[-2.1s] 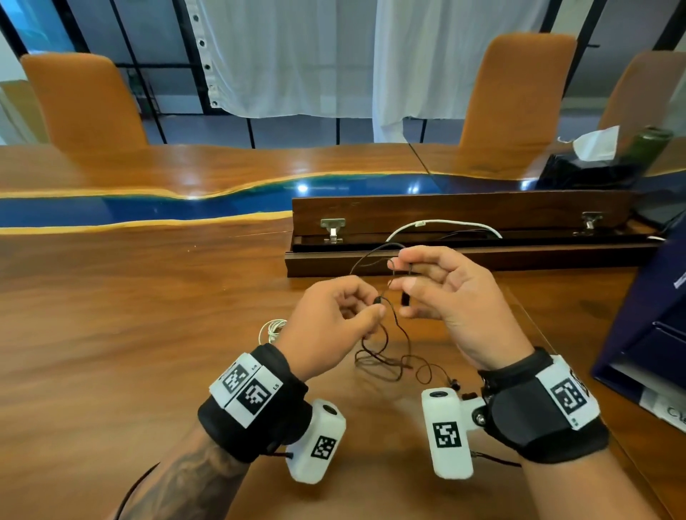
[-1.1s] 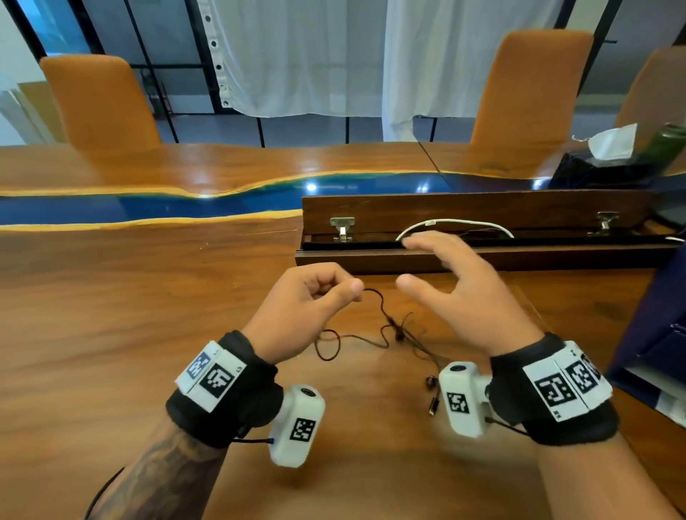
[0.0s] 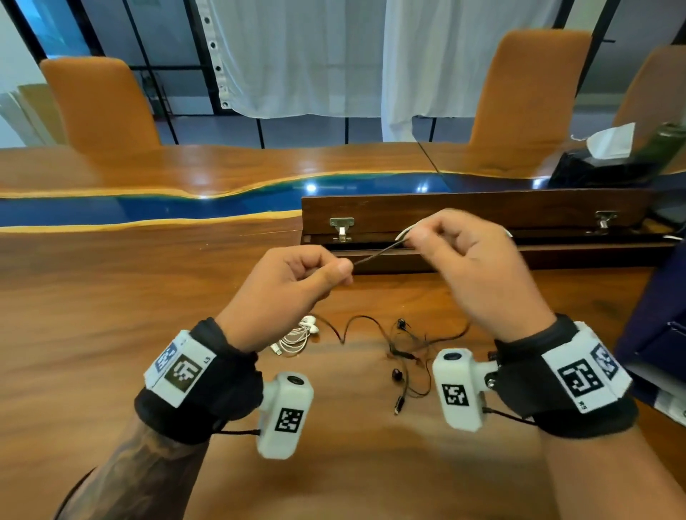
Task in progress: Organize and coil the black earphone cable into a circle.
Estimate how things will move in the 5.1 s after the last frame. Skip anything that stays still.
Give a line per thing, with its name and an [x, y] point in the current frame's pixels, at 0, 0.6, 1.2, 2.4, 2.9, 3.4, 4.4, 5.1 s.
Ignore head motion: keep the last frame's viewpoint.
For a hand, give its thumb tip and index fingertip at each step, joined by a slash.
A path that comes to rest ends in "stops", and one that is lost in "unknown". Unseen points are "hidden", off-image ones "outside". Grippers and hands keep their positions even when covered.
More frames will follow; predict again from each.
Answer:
black earphone cable: [397, 343] [374, 346] [369, 339] [361, 353] [366, 353] [378, 313] [381, 317] [393, 289]
left hand: [349, 260]/[350, 280] [370, 243]/[380, 254] [373, 251]/[386, 268] [358, 231]/[384, 241] [380, 274]/[389, 298] [371, 226]/[387, 232] [367, 244]/[388, 249] [385, 242]/[410, 260]
right hand: [415, 230]/[404, 237] [410, 215]/[385, 234] [379, 268]/[365, 251] [363, 314]/[350, 326] [388, 287]/[378, 291] [394, 245]/[391, 258] [386, 290]/[377, 298] [415, 264]/[405, 273]

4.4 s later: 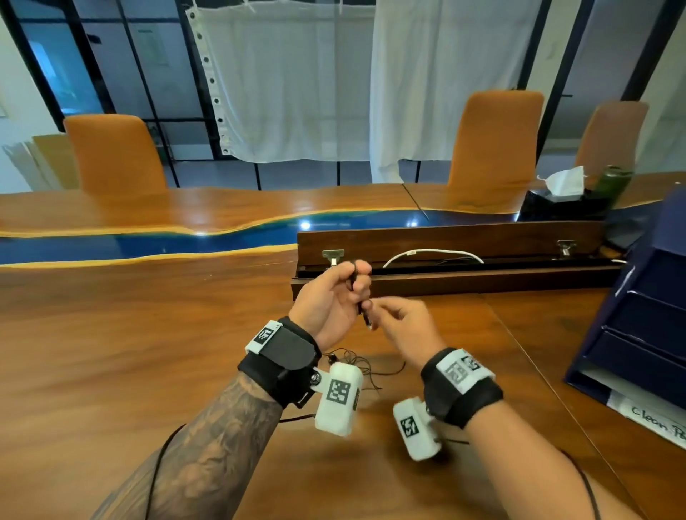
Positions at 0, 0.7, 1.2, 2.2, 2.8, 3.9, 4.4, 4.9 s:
black earphone cable: [364, 327] [373, 302] [378, 311] [374, 310] [350, 298] [381, 325] [368, 325] [380, 311]
left hand: [351, 266]/[368, 269] [365, 264]/[384, 277] [369, 296]/[376, 322] [361, 295]/[362, 317] [348, 269]/[360, 262] [390, 297]/[386, 325] [375, 302]/[381, 321] [382, 291]/[391, 305]
right hand: [369, 306]/[361, 313] [391, 282]/[383, 290] [377, 305]/[377, 309] [389, 306]/[383, 311] [354, 349]/[346, 360] [392, 295]/[386, 301] [380, 319]/[388, 327] [390, 308]/[399, 312]

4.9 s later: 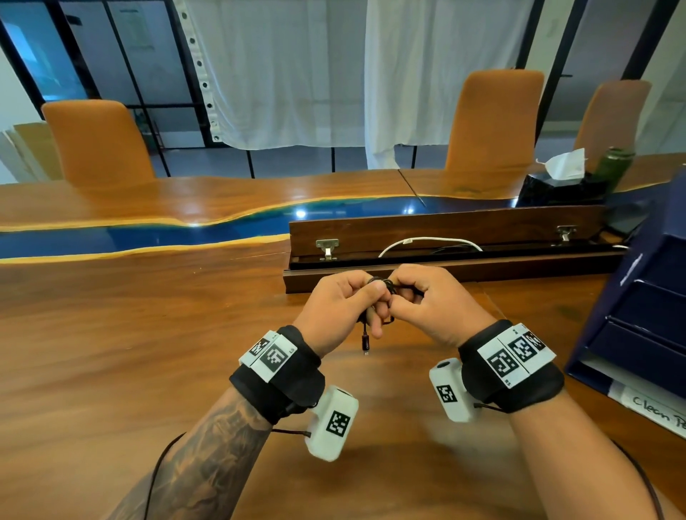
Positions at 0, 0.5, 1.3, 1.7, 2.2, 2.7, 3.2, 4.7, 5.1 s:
black earphone cable: [375, 306] [377, 291] [359, 289] [366, 287] [371, 291] [370, 292] [372, 293] [358, 298] [363, 300]
left hand: [377, 284]/[386, 298] [376, 263]/[381, 277] [355, 262]/[360, 281] [360, 262]/[364, 276] [365, 267]/[374, 279] [362, 269]/[371, 279] [364, 271]/[373, 279] [344, 278]/[355, 285] [353, 277]/[362, 282]
right hand: [385, 301]/[394, 305] [380, 285]/[391, 295] [387, 285]/[377, 289] [389, 278]/[380, 271] [377, 292]/[369, 281] [380, 287]/[386, 273] [384, 289]/[385, 277] [388, 296]/[383, 296] [372, 296]/[383, 307]

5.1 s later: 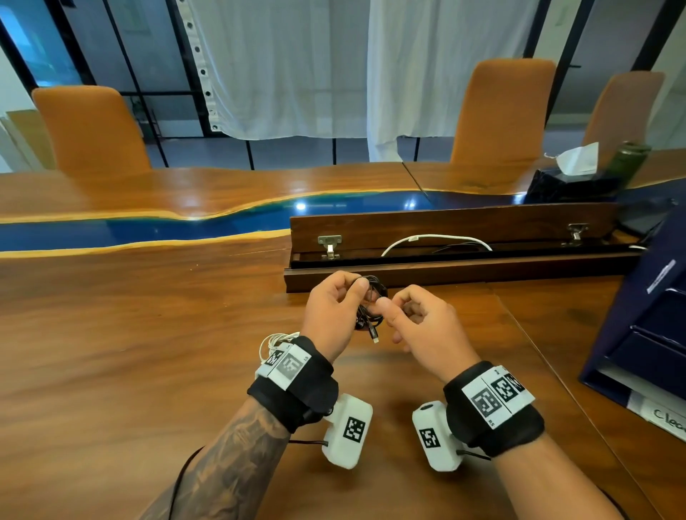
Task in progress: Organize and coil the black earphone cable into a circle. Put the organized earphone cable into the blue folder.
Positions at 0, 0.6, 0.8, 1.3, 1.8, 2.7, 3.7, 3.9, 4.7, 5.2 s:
black earphone cable: [370, 305] [372, 305] [371, 304] [364, 302] [381, 332] [372, 348] [381, 355] [382, 357] [378, 353] [381, 351]
left hand: [359, 280]/[369, 285] [357, 280]/[368, 288] [356, 279]/[367, 287] [349, 281]/[360, 288] [372, 318]/[378, 322] [371, 327]/[361, 322] [363, 355]/[366, 350] [367, 362]/[371, 355] [369, 355]/[379, 352] [359, 301]/[371, 293]
right hand: [380, 302]/[391, 312] [386, 311]/[390, 311] [385, 307]/[388, 312] [396, 300]/[393, 296] [400, 336]/[403, 333] [385, 349]/[388, 340] [387, 353]/[382, 348] [389, 351]/[383, 349] [392, 352]/[377, 348] [403, 327]/[392, 315]

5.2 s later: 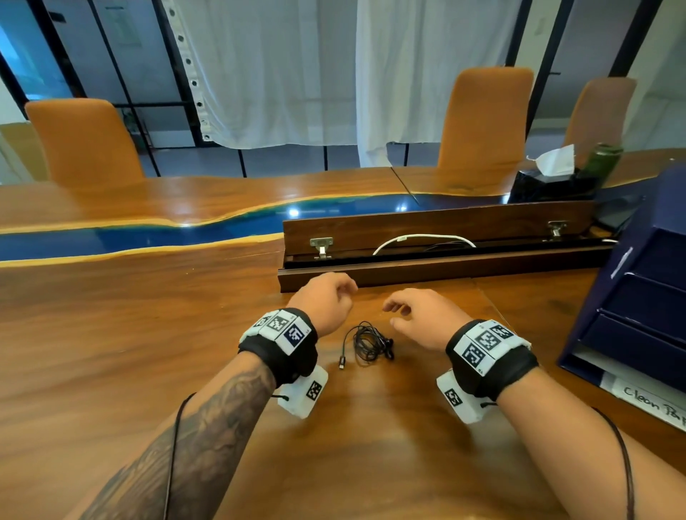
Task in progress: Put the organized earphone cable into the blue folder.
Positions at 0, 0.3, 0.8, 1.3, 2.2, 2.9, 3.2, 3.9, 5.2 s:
black earphone cable: [368, 343] [368, 343] [368, 343] [368, 343] [368, 343] [368, 343] [368, 343] [374, 342] [622, 167]
blue file box drawer: [661, 257] [661, 257] [661, 257] outside [677, 306] outside stops
left hand: [348, 296]/[360, 288] [444, 250]/[452, 242] outside outside outside [368, 308]/[363, 303] [366, 331]/[344, 326] [365, 332]/[357, 324] [605, 162]/[607, 147]
right hand: [391, 318]/[380, 308] [465, 286]/[461, 278] outside outside outside [421, 322]/[420, 321] [388, 329]/[400, 332] [371, 331]/[377, 327] [627, 157]/[653, 135]

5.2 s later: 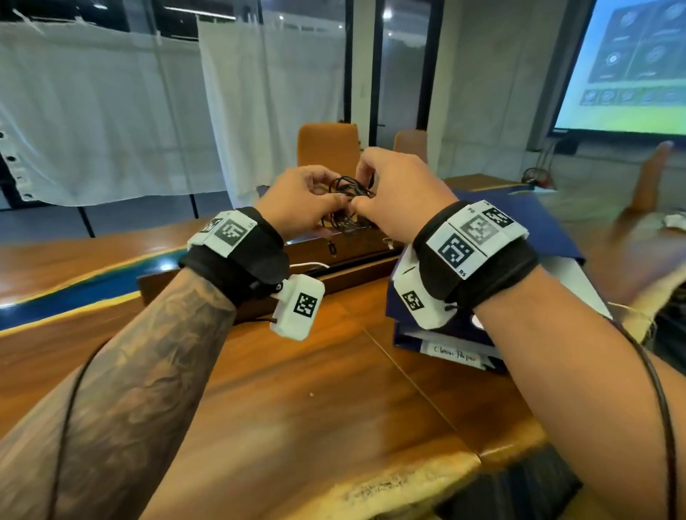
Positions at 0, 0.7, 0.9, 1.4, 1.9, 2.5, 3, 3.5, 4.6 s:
black earphone cable: [345, 204] [457, 265] [441, 275] [422, 284] [416, 281] hidden hidden hidden hidden
white coiled earphone cable: [135, 409] [135, 409] [135, 409] [135, 409] [135, 409] [135, 409] [135, 409] [151, 417] [484, 259]
left hand: [346, 200]/[348, 191] [442, 251]/[440, 250] [427, 257]/[424, 247] [414, 274]/[415, 247] [374, 213]/[367, 205] [108, 380]/[105, 377] [122, 393]/[114, 383] [145, 400]/[141, 397] [458, 233]/[472, 231]
right hand: [350, 197]/[360, 183] [445, 253]/[448, 243] [434, 270]/[431, 258] [437, 285]/[428, 285] [371, 220]/[379, 222] [146, 371]/[157, 364] [161, 408]/[151, 389] [156, 411]/[161, 398] [500, 249]/[493, 231]

